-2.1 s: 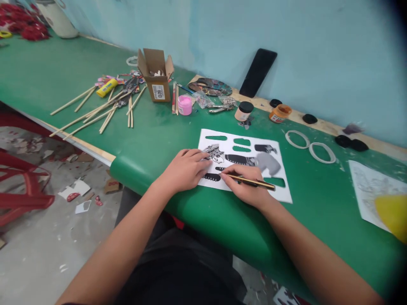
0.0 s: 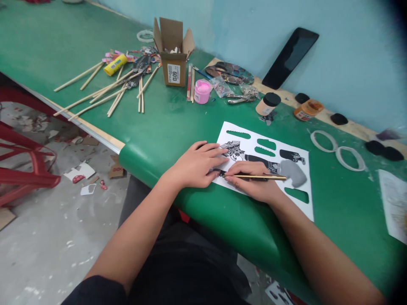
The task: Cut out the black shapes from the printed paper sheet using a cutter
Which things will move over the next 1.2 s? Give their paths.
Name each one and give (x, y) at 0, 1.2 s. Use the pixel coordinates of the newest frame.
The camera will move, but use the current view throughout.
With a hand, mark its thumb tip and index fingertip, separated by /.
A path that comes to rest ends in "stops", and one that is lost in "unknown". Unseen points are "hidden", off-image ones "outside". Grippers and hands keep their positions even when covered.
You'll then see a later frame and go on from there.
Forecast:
gold and black pen cutter: (257, 177) (269, 174)
right hand: (227, 177)/(226, 179) (237, 174)/(237, 174)

